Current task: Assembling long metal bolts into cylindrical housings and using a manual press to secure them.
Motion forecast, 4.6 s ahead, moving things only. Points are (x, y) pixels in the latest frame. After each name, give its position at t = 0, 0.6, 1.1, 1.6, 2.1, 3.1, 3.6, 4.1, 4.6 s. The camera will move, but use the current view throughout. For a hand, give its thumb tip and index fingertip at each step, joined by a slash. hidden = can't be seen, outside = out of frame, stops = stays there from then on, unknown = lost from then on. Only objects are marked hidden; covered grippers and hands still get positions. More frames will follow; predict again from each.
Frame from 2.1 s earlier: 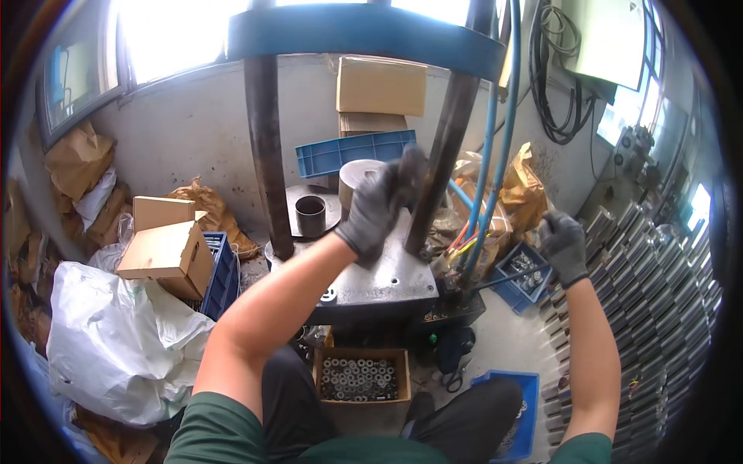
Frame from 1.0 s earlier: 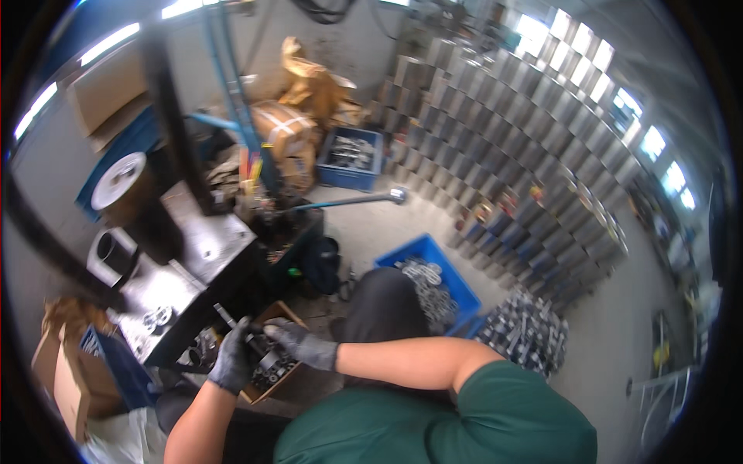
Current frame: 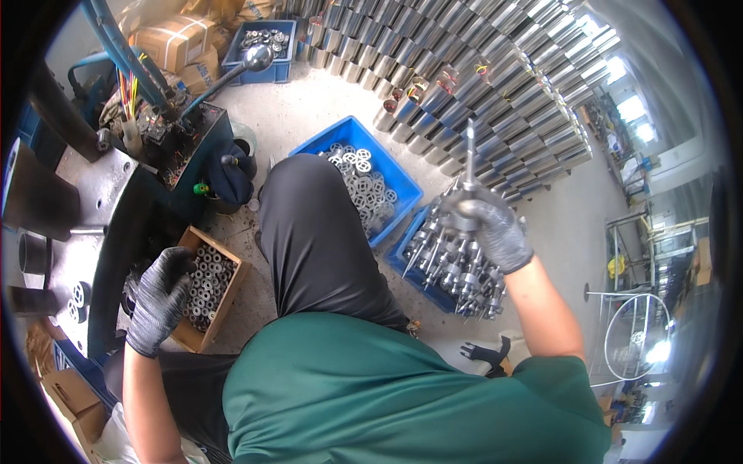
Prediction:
steel shaft with fitted rotor: (468, 186) (505, 250) hidden hidden hidden hidden hidden hidden hidden
left hand: (185, 280)/(186, 256) (213, 304)/(213, 286) (205, 301)/(199, 276) (86, 364)/(72, 335) (265, 408)/(268, 408) (244, 451)/(242, 452) unknown
right hand: (465, 202)/(454, 198) (504, 247)/(504, 237) (484, 226)/(488, 207) (441, 168)/(434, 156) (183, 172)/(169, 181) (260, 106)/(258, 108) (264, 109)/(262, 109) (256, 117)/(256, 117) (258, 117)/(257, 116)

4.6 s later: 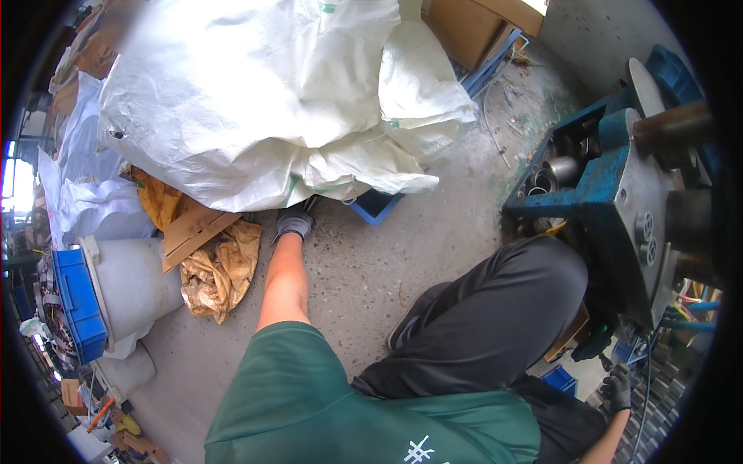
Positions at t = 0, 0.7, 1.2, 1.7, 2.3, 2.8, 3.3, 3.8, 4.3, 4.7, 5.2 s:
bunch of steel rods: (306, 209) (347, 271) (376, 246) (661, 231) (649, 222) (642, 212) (657, 228) stops
left hand: (308, 214)/(301, 196) (347, 286)/(340, 275) (373, 264)/(366, 248) (647, 209)/(662, 213) (651, 193)/(652, 204) (636, 183)/(646, 190) (593, 275)/(601, 265) (561, 298)/(563, 286) (571, 303)/(572, 292) (587, 317)/(589, 305) (629, 274)/(622, 278)
right hand: (611, 377)/(611, 371) (611, 353)/(613, 343) (616, 375)/(626, 361) (623, 371)/(629, 355) (625, 367)/(627, 349) (623, 357)/(625, 338) (581, 337)/(582, 320) (512, 298)/(510, 283) (513, 305)/(518, 288) (519, 296)/(537, 274) (507, 302)/(524, 276)

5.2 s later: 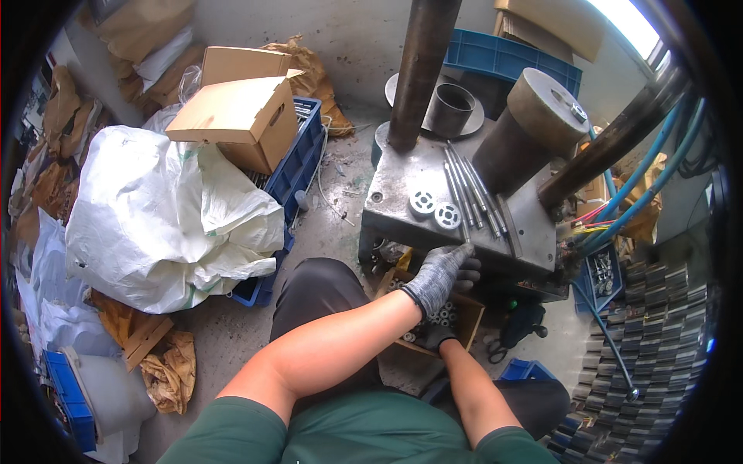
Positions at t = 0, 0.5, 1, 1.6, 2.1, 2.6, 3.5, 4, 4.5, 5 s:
cardboard box of metal bushings: (441, 319) (441, 319) (441, 319) (441, 319) (435, 319) (429, 312) (386, 331) stops
small metal bushing: hidden hidden hidden hidden hidden (565, 266) (560, 289) (564, 297) stops
left hand: (470, 246)/(472, 253) (477, 229)/(481, 244) (471, 229)/(477, 239) (417, 278)/(405, 272) (428, 314)/(422, 305) (458, 350)/(455, 335) (468, 307)/(466, 299) (464, 322)/(463, 314) (467, 326)/(467, 318) (467, 320)/(469, 313)
right hand: (409, 333)/(416, 305) (413, 330)/(421, 314) (439, 336)/(435, 329) (530, 230)/(531, 215) (549, 240)/(549, 227) (563, 273)/(569, 249) (560, 298)/(564, 276) (566, 305)/(568, 283) stops

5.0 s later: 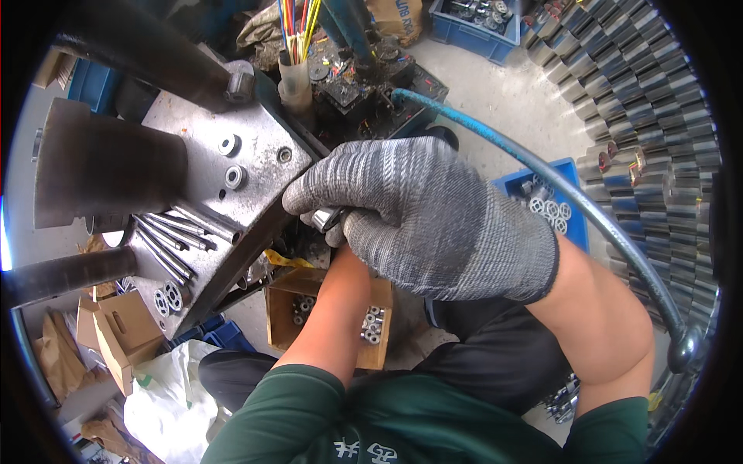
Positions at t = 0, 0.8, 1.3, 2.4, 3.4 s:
cardboard box of metal bushings: (330, 318) (330, 318) (325, 298) (327, 293) (305, 326)
small metal bushing: (326, 218) (276, 226) (307, 203) hidden hidden
long steel rod: hidden (368, 289) (332, 254) (306, 323) (297, 327)
left hand: (388, 214)/(385, 203) (360, 295)/(365, 275) (319, 260)/(323, 255) (307, 334)/(297, 327) (315, 340)/(302, 318)
right hand: (352, 220)/(295, 202) (288, 237)/(249, 212) (330, 210)/(292, 194) (412, 224)/(411, 222) (362, 178)/(351, 155)

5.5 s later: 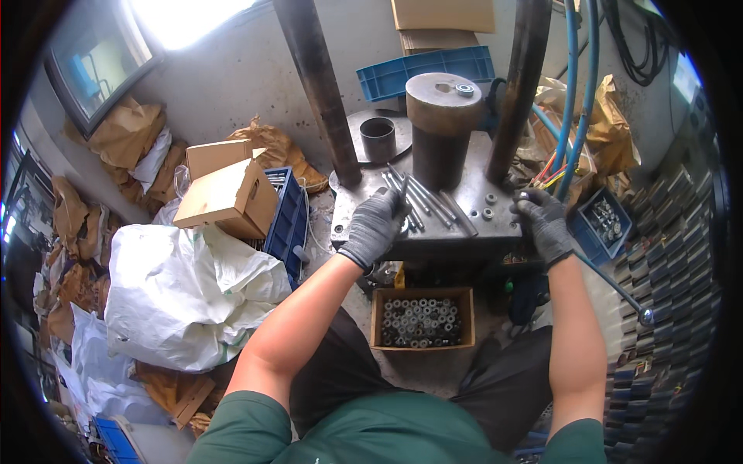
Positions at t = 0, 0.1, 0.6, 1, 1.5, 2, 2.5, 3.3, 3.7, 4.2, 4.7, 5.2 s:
small metal bushing: (522, 197) (485, 185) (450, 197) (420, 206) (433, 212) (445, 227) (453, 220) (476, 225) (475, 248) (487, 269) (493, 271) (491, 276)
long steel rod: (403, 197) (385, 184) hidden hidden hidden (407, 214) (407, 169) (423, 256) (465, 285) (483, 283) (491, 283) (491, 273)
round slotted metal rotor: (397, 220) (397, 220) (397, 220) (397, 220) (398, 219) (400, 219) (401, 218) (435, 304) (455, 326) (468, 324) (479, 321) (489, 318)
left hand: (393, 199)/(388, 195) (398, 199)/(391, 197) (372, 185)/(385, 181) (394, 201)/(390, 195) (423, 225)/(412, 216) (416, 232)/(403, 217) (418, 197)/(414, 205) (435, 279)/(438, 277) (466, 315)/(468, 316) (482, 315)/(483, 317) (493, 308)/(494, 311) (500, 290)/(505, 285)
right hand: (519, 199)/(517, 192) (482, 190)/(476, 187) (373, 203)/(373, 191) (416, 223)/(416, 211) (433, 222)/(429, 213) (444, 241)/(441, 225) (452, 229)/(450, 215) (478, 223)/(471, 212) (481, 253)/(475, 237) (499, 249)/(491, 241) (491, 259)/(482, 263) (496, 269)/(493, 272)

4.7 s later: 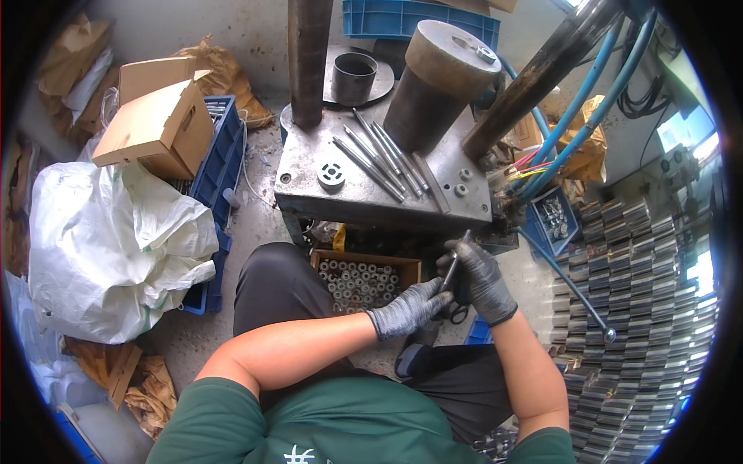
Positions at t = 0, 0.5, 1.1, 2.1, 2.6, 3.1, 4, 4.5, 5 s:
blue press lever with ball knob: (569, 280) (569, 280) (569, 280) (569, 280) (569, 280) (569, 280) (555, 282) (540, 293) (540, 292)
small metal bushing: (456, 256) (450, 259) (447, 242) (421, 119) outside (452, 3) (468, 2) stops
long steel rod: (452, 269) (450, 257) (444, 236) (403, 85) outside outside outside stops
round slotted metal rotor: (439, 310) (448, 307) (462, 289) (497, 160) (455, 31) (469, 40) (475, 40) hidden hidden
left hand: (450, 296)/(448, 297) (458, 276)/(462, 271) (457, 258)/(462, 263) (448, 139)/(448, 126) (443, 10)/(443, 14) (462, 19)/(455, 18) (476, 22)/(462, 17) stops
right hand: (460, 245)/(446, 246) (460, 255)/(453, 256) (480, 257)/(477, 249) (468, 263)/(466, 246) (436, 276)/(433, 261) (492, 294)/(491, 269) (553, 328)/(557, 321) (530, 349)/(539, 349) (535, 348)/(542, 348)

